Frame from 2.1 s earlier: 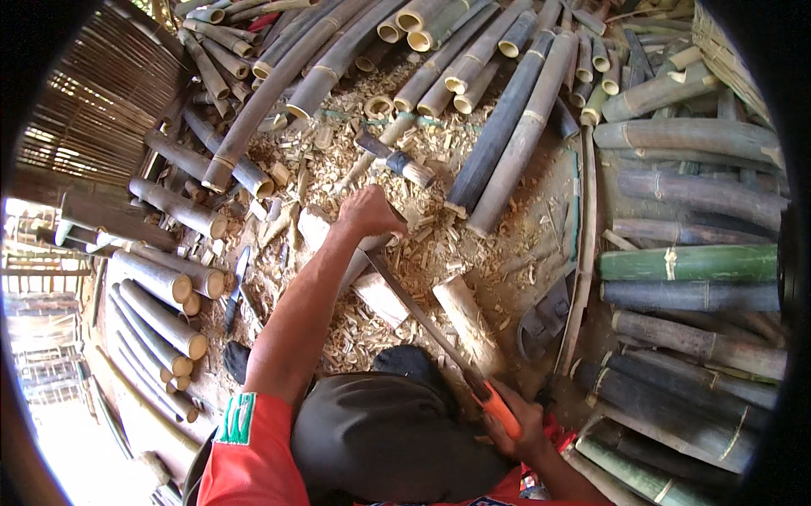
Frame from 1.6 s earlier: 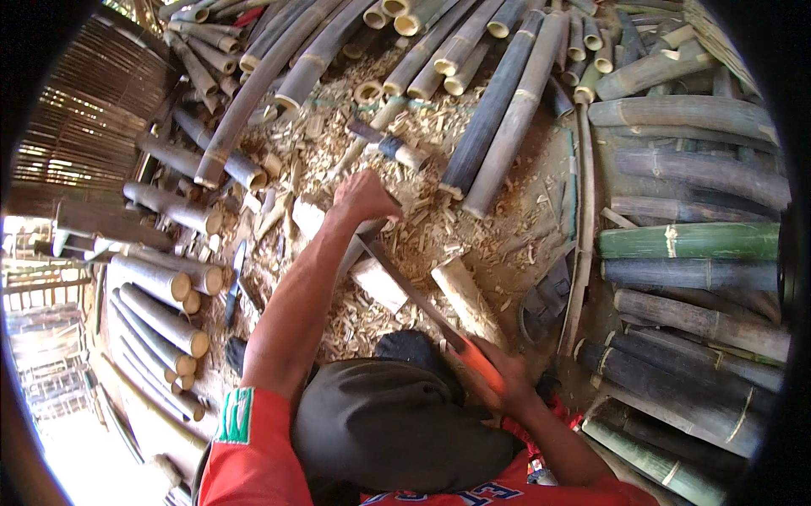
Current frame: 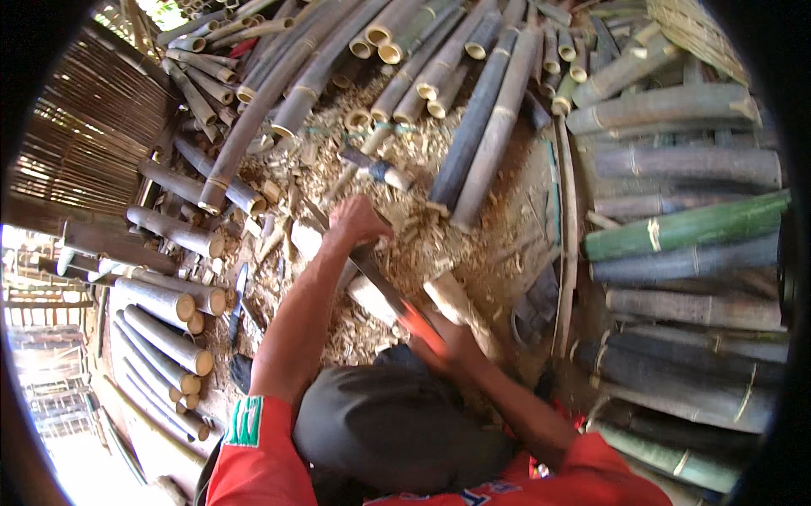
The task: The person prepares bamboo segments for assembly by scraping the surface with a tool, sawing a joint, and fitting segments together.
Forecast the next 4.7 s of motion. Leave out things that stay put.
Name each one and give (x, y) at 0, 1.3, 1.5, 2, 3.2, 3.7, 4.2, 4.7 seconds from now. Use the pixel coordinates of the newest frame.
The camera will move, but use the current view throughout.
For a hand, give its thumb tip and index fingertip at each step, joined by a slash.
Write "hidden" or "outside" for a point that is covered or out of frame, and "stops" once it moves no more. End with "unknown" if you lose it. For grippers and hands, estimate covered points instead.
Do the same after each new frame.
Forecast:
hand saw with orange handle: (381, 285) (403, 318) (344, 275) (328, 266) (339, 293) outside (599, 267) (506, 264)
tan bamboo segment with round holes: (348, 271) (348, 275) (349, 272) (358, 266) (308, 320) stops
left hand: (389, 235)/(365, 220) (396, 241)/(371, 223) (395, 237)/(371, 223) (397, 238)/(376, 221) (380, 195)/(370, 180) (204, 319)/(156, 221) (297, 440)/(294, 420) (265, 316)/(249, 314)
right hand: (416, 344)/(422, 315) (460, 372)/(462, 339) (413, 329)/(416, 303) (411, 338)/(418, 304) (423, 341)/(432, 314) (470, 297)/(466, 260) (544, 271)/(570, 241) (497, 288)/(506, 265)

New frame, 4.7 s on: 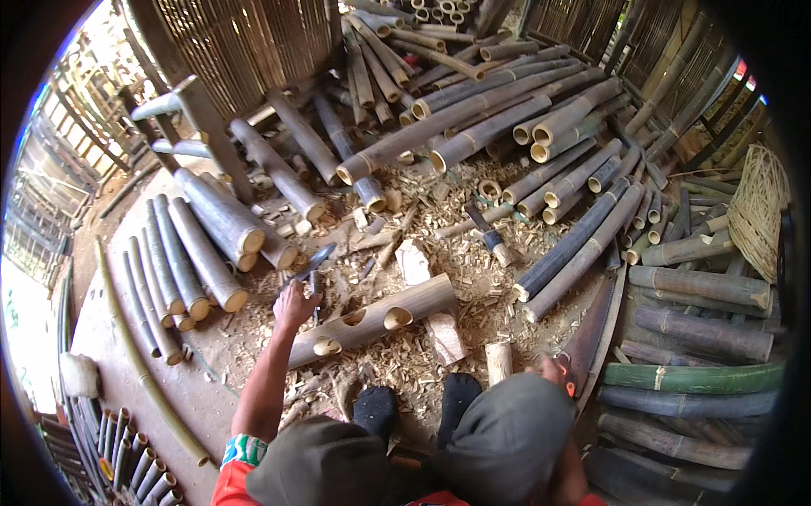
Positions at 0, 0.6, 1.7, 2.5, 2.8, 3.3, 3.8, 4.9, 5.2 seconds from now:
hand saw with orange handle: (583, 345) (566, 353) stops
tan bamboo segment with round holes: (369, 324) (369, 324) (377, 319) (414, 316) (408, 321) (414, 328) (411, 325) (410, 344) (407, 343)
plain blue-grey bamboo segment: (492, 129) (492, 129) (492, 129) (492, 129) (492, 129) (492, 129) (473, 129) (382, 304) (379, 313)
hooked knife with wrapped wooden handle: (490, 237) (490, 238) (545, 335) stops
thin dark chisel: (316, 293) (286, 278) (303, 297) stops
pale notched wooden block: (431, 304) (431, 304) (431, 304) (601, 302) (590, 292) (591, 302) stops
left hand: (316, 298)/(300, 286) (280, 267)/(270, 257) (340, 368)/(333, 347) (376, 351)/(365, 314) (384, 348)/(374, 317) (391, 348)/(378, 322) (390, 346)/(378, 307) (365, 327)/(362, 295) (368, 327)/(367, 300)
right hand: (528, 371)/(541, 357) (490, 254)/(503, 235) (453, 343)/(478, 317) (580, 313)/(601, 317) (571, 292)/(599, 283) (439, 153)/(458, 168) (445, 217)/(452, 192) (495, 307)/(500, 293) (489, 298)/(492, 284)

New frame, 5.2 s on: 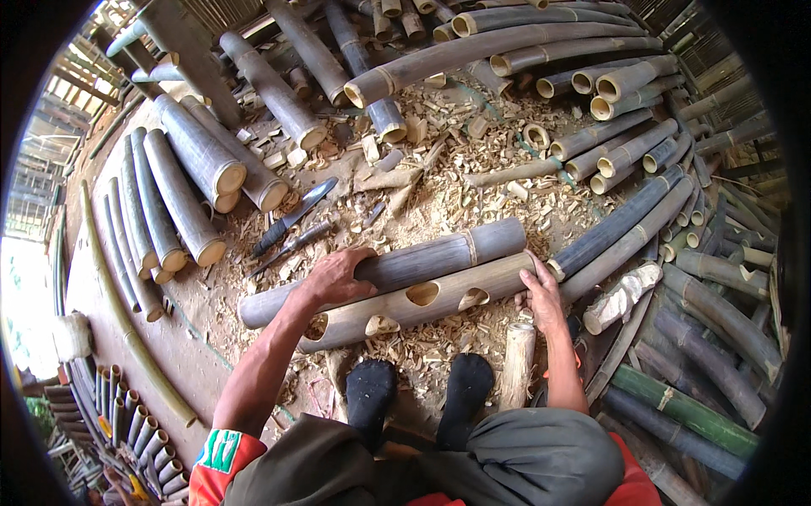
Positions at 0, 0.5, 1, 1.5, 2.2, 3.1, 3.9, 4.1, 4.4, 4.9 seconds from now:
hooked knife with wrapped wooden handle: (572, 326) (572, 326) (572, 326) (572, 326) (570, 325) (568, 328) (426, 317) (429, 320) (427, 320) (439, 322)
left hand: (372, 290)/(374, 255) (384, 334)/(378, 261) (382, 325)/(373, 256) (377, 328)/(369, 256) (372, 325)/(363, 254) (386, 324)/(370, 253) (374, 316)/(360, 254) (379, 323)/(362, 255) stops
right hand: (521, 271)/(525, 252) (518, 268)/(524, 252) (518, 263)/(520, 248) (513, 271)/(513, 250) (554, 323)/(574, 319) (583, 320)/(576, 297) (426, 329)/(432, 324) (428, 331)/(432, 321) (425, 331)/(430, 321) (436, 326)/(440, 321)

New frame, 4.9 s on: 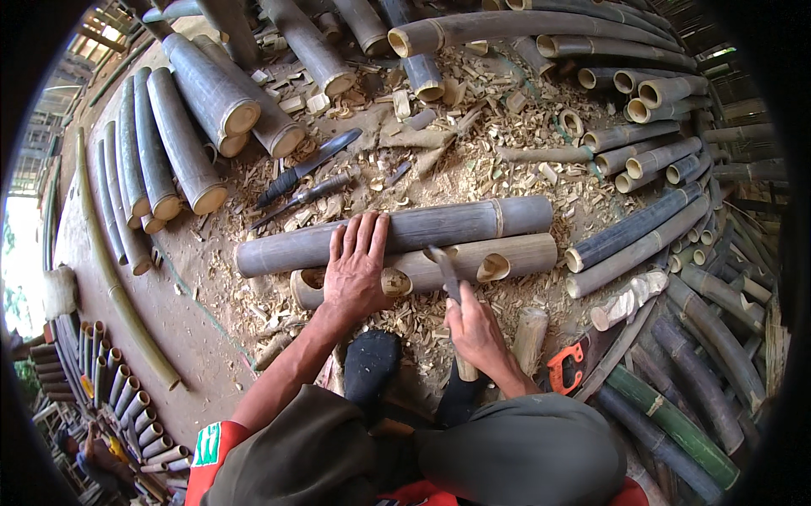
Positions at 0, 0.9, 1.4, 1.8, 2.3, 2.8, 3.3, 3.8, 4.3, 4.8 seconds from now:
hooked knife with wrapped wooden handle: (456, 297) (475, 286) (444, 301) (339, 316) (338, 309) (343, 311) (370, 306) (370, 310) (584, 277) (562, 279)
left hand: (387, 289)/(382, 214) (387, 292)/(379, 216) (376, 300)/(364, 216) (316, 310)/(281, 233) (317, 310)/(284, 234) (315, 310)/(284, 234) (313, 308)/(282, 233) (314, 308)/(281, 233) (256, 283)/(251, 226) (253, 277)/(245, 233)
right hand: (451, 301)/(454, 295) (470, 292)/(477, 283) (440, 304)/(441, 288) (341, 324)/(343, 308) (339, 317)/(343, 302) (343, 313)/(349, 306) (370, 310)/(375, 297) (366, 304)/(376, 303) (567, 272)/(571, 257) (541, 270)/(549, 255)

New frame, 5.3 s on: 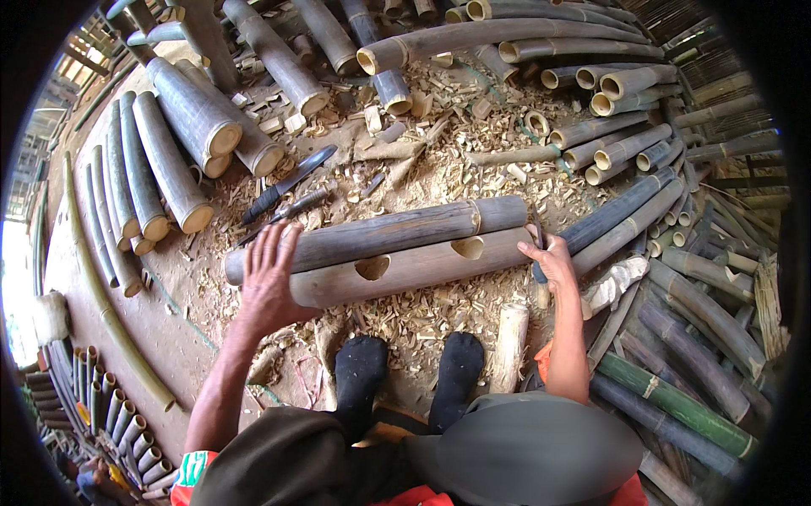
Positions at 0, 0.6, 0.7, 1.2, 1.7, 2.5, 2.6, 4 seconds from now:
tan bamboo segment with round holes: (413, 268) (416, 263) (414, 262) (420, 265) (420, 265) (420, 265) (420, 265) (436, 272)
hooked knife with wrapped wooden handle: (539, 263) (541, 255) (539, 255) (413, 294) (387, 297) (418, 288) (418, 289) (550, 334)
left hand: (314, 312)/(296, 224) (326, 306)/(317, 227) (326, 306)/(316, 227) (329, 305)/(315, 225) (330, 305)/(317, 227) (327, 305)/(316, 225) (327, 305)/(316, 226) (340, 328)/(330, 287)
right hand: (518, 244)/(526, 227) (516, 240)/(524, 226) (515, 239)/(523, 224) (413, 289)/(408, 279) (385, 304)/(391, 290) (414, 294)/(420, 288) (415, 295)/(420, 287) (506, 314)/(532, 261)

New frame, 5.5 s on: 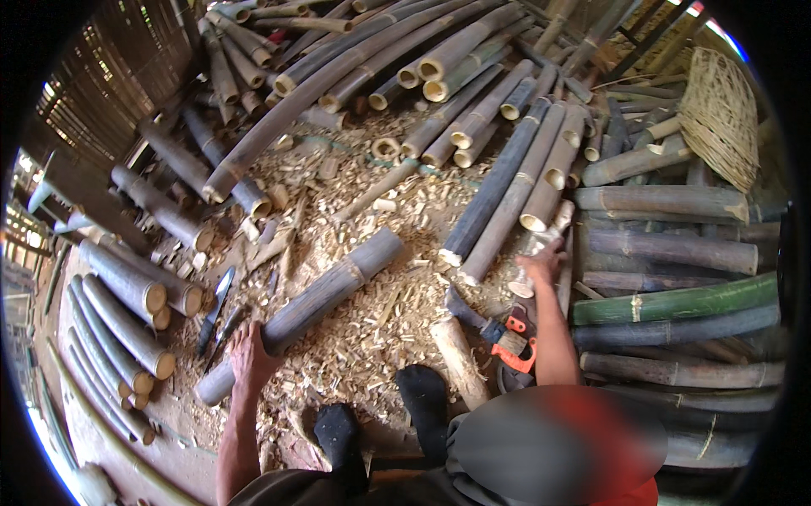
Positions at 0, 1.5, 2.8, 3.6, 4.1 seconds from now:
plain blue-grey bamboo segment: (304, 310) (320, 287) (316, 323) (322, 329) (321, 328)
pale notched wooden block: (542, 248) (337, 295) stops
small dark scraper blade: hidden hidden (452, 287) (404, 231) (368, 287)
left hand: (283, 356)/(261, 323) (304, 373)/(275, 349) (317, 375)/(289, 361) (310, 376)/(288, 368) (310, 376)/(287, 365)
right hand: (521, 259)/(557, 244) (553, 359)/(556, 355) (455, 303)/(471, 287) (397, 245)/(418, 240) (366, 271)/(389, 267)

